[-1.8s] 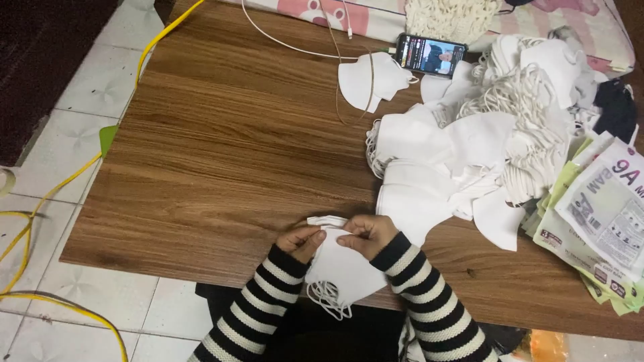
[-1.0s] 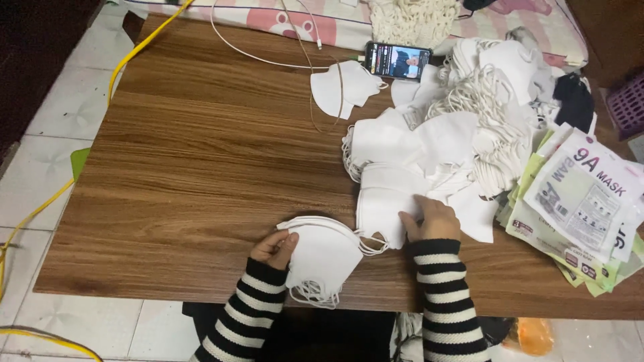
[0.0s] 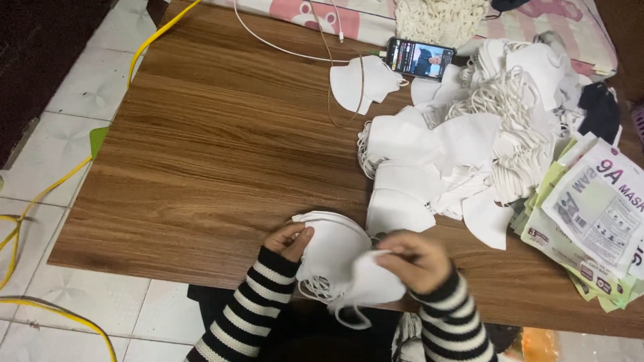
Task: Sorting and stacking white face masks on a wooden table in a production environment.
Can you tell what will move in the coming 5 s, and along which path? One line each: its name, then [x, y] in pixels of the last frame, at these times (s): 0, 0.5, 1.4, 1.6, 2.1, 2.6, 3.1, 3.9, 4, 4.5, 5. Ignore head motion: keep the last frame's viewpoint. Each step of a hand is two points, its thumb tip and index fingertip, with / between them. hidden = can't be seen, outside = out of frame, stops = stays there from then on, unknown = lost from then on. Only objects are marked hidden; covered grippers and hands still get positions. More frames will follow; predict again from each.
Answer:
stack of white face masks: [330, 249] [331, 264] [334, 259] [335, 259] [334, 257] [326, 252] [329, 264] [330, 264] [331, 266] [328, 266] [336, 261]
white face mask: [372, 283] [338, 265] hidden hidden hidden hidden hidden hidden hidden hidden hidden
white face mask: [399, 213] [399, 213] [391, 222] [410, 233] [420, 235] [361, 290] [333, 267] [350, 273] [340, 269] [330, 268] hidden
small bunch of white face masks: [404, 180] [404, 180] [404, 180] [404, 180] [404, 180] [404, 180] [404, 180] [404, 180] [404, 180] [404, 180] [399, 196]
right hand: [377, 260]/[378, 249] [330, 239]/[336, 229] [413, 232]/[429, 223] [436, 239]/[448, 219] [440, 247]/[445, 238] [360, 254]/[355, 230] [328, 224]/[320, 202] [336, 248]/[331, 222] [325, 242]/[323, 216] [317, 229]/[319, 209] [390, 182]/[410, 164]

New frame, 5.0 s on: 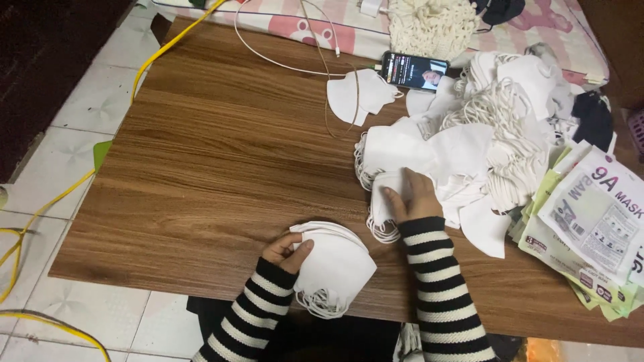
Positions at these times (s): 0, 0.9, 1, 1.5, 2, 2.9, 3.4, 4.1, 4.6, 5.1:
stack of white face masks: [332, 266] [336, 264] [336, 264] [335, 265] [313, 232] [294, 201] stops
stack of white face masks: hidden hidden hidden hidden [420, 247] [341, 283] [333, 257] [339, 268] [335, 274] [336, 273]
small bunch of white face masks: [392, 201] [420, 245] [418, 244] [410, 236] stops
white face mask: hidden hidden hidden hidden hidden hidden hidden [415, 261] [349, 271] [345, 269]
left hand: [310, 242]/[311, 237] [310, 243]/[307, 240] [312, 241]/[306, 241] [306, 242]/[306, 237] [291, 205]/[287, 201] [334, 258]/[338, 259] [320, 232]/[320, 229] [324, 243]/[325, 239] stops
right hand: [386, 188]/[406, 170] [437, 235]/[441, 218] [433, 231]/[436, 216] [417, 229]/[421, 219] [447, 234]/[454, 228] [344, 263]/[349, 252] [421, 249]/[438, 230] [436, 255]/[446, 241] [367, 253]/[373, 241] [369, 251]/[373, 246]

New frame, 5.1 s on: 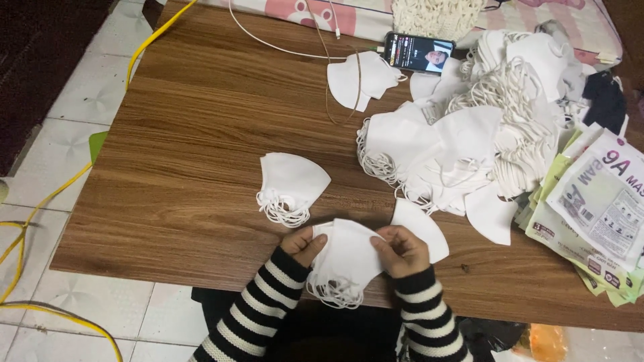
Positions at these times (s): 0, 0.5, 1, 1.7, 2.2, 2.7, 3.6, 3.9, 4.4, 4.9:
white face mask: hidden hidden [406, 230] [422, 232] [354, 267] hidden hidden hidden hidden hidden
white face mask: hidden hidden hidden hidden [426, 220] [422, 216] [368, 259] [349, 261] hidden hidden
small bunch of white face masks: [396, 142] [396, 142] [396, 142] [396, 142] [396, 142] [396, 142] [396, 142] [396, 142] [396, 142] [386, 151]
right hand: [373, 240]/[377, 234] [366, 246]/[369, 237] [401, 225]/[409, 220] [448, 227]/[455, 226] [368, 242]/[371, 233] [398, 222]/[407, 213] [386, 241]/[394, 231] [370, 242]/[376, 235] [409, 141]/[419, 126] [397, 158]/[415, 128]

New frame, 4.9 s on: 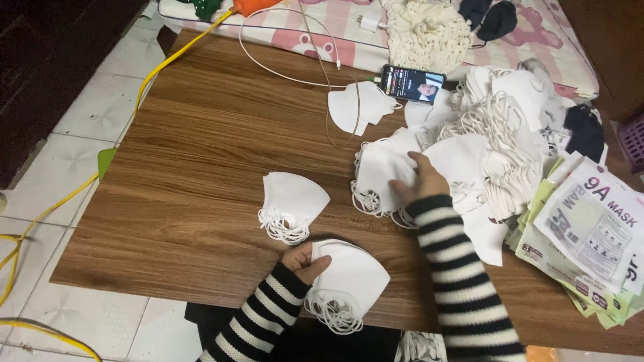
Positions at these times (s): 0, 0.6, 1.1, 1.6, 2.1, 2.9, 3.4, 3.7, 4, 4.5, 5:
small bunch of white face masks: [384, 176] [446, 252] [409, 246] [420, 250] stops
white face mask: hidden hidden hidden hidden [407, 244] [349, 289] hidden hidden hidden hidden hidden
white face mask: hidden hidden hidden hidden hidden hidden hidden hidden hidden [404, 246] [415, 275]
left hand: [336, 257]/[332, 243] [330, 260]/[335, 250] [331, 260]/[336, 249] [327, 260]/[331, 243] [328, 262]/[334, 251] [332, 254]/[334, 251] [328, 255]/[330, 255] stops
right hand: [394, 183]/[411, 156] [448, 240]/[455, 226] [400, 234]/[405, 210] [402, 237]/[415, 219] [418, 236]/[423, 235] [354, 267]/[360, 256] [401, 244]/[413, 227] [402, 243]/[417, 223] [403, 242]/[418, 222] [402, 244]/[414, 234] [417, 273]/[422, 246]

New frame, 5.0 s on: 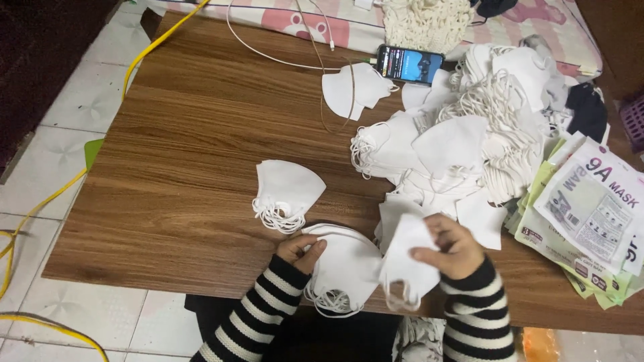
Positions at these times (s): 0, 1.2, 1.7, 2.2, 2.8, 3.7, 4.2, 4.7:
white face mask: [411, 258] [346, 271] hidden hidden hidden hidden hidden hidden
white face mask: hidden hidden [403, 231] [405, 231] [355, 269] hidden hidden hidden
white face mask: [451, 144] [451, 144] [451, 144] [451, 144] [451, 144] [453, 154] [349, 247] [346, 260]
right hand: [413, 257]/[418, 229] [353, 256]/[359, 236] [409, 230]/[424, 212] [426, 223]/[431, 218] [373, 249]/[376, 240] [459, 169]/[476, 159] [326, 287]/[333, 259] [360, 233]/[363, 224]

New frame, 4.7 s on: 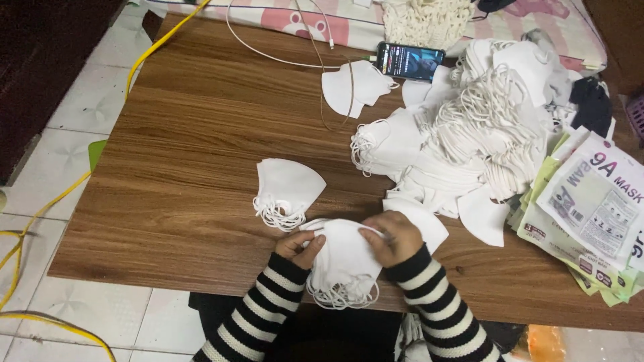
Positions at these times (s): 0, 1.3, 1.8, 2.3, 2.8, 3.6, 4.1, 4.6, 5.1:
white face mask: hidden hidden [405, 226] [410, 227] [370, 271] hidden hidden hidden hidden
white face mask: hidden hidden hidden hidden hidden [403, 224] [408, 228] [412, 252] [354, 267]
right hand: [360, 230]/[362, 222] [371, 226]/[375, 217] [410, 220]/[426, 204] [429, 212]/[435, 209] [375, 245]/[378, 234] [410, 221]/[419, 210] [430, 223]/[436, 220] [421, 236]/[428, 226] [367, 247]/[371, 242]

